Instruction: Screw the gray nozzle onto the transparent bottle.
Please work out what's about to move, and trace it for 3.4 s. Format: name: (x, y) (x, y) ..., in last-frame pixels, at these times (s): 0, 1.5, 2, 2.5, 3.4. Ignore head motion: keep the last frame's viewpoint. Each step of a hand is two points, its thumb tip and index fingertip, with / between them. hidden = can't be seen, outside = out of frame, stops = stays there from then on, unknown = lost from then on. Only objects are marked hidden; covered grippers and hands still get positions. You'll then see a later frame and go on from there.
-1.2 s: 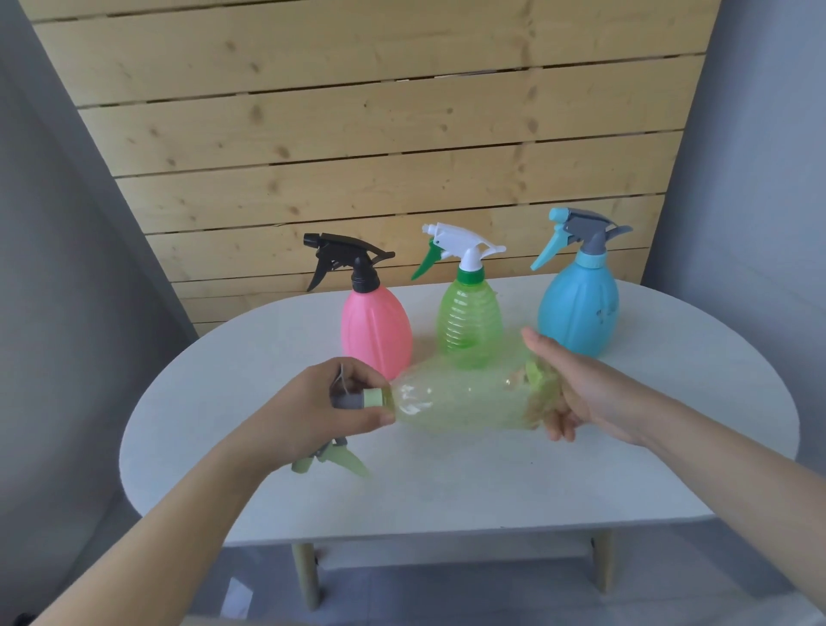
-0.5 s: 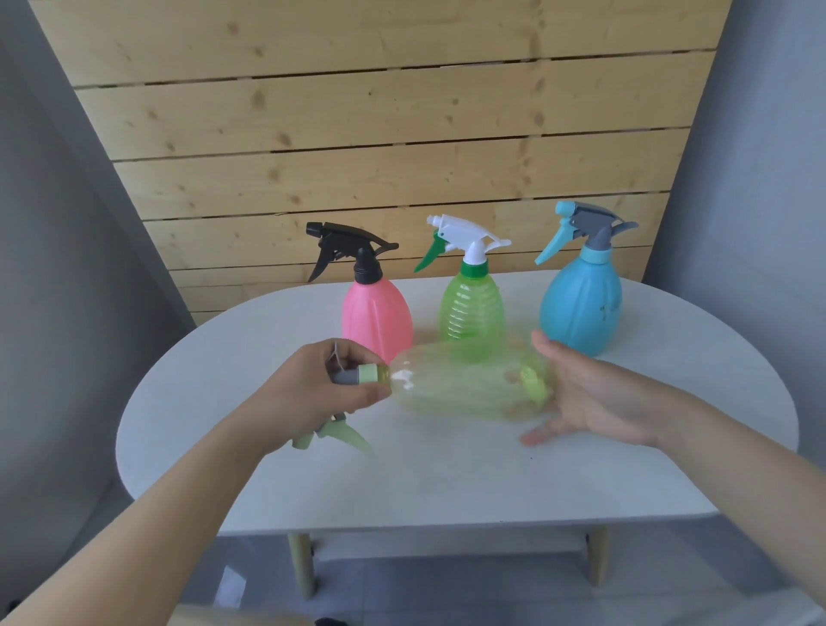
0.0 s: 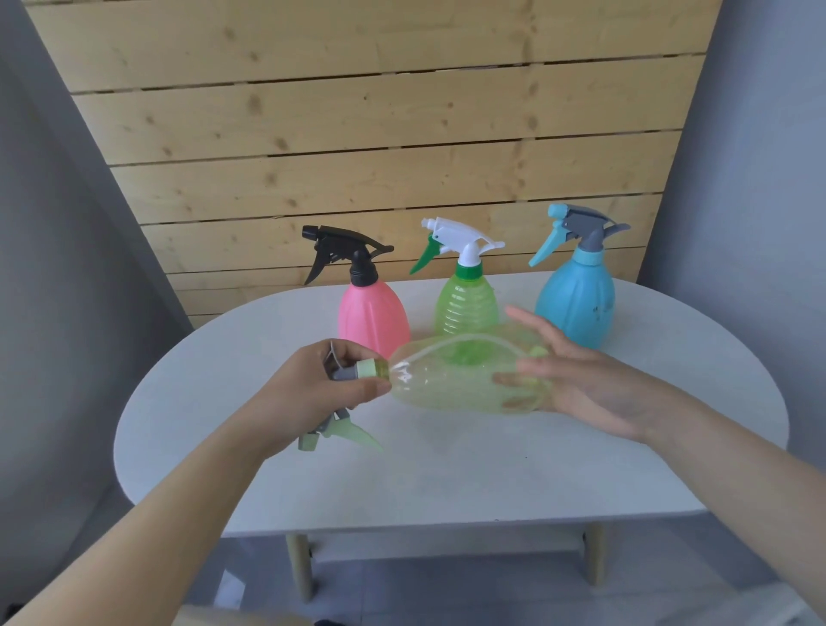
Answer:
transparent yellow-green bottle: (467, 369) (470, 364) (475, 375) (450, 358) (263, 326)
gray spray nozzle with pale green trigger: (330, 396) (333, 393) (334, 399) (316, 317) (197, 226)
left hand: (385, 381)/(375, 369) (398, 391)/(376, 367) (395, 399)/(375, 376) (323, 311)/(351, 301) (290, 326)/(233, 299)
right hand: (512, 357)/(493, 318) (511, 350)/(489, 324) (508, 351)/(493, 363) (487, 355)/(460, 361) (336, 371)/(341, 347)

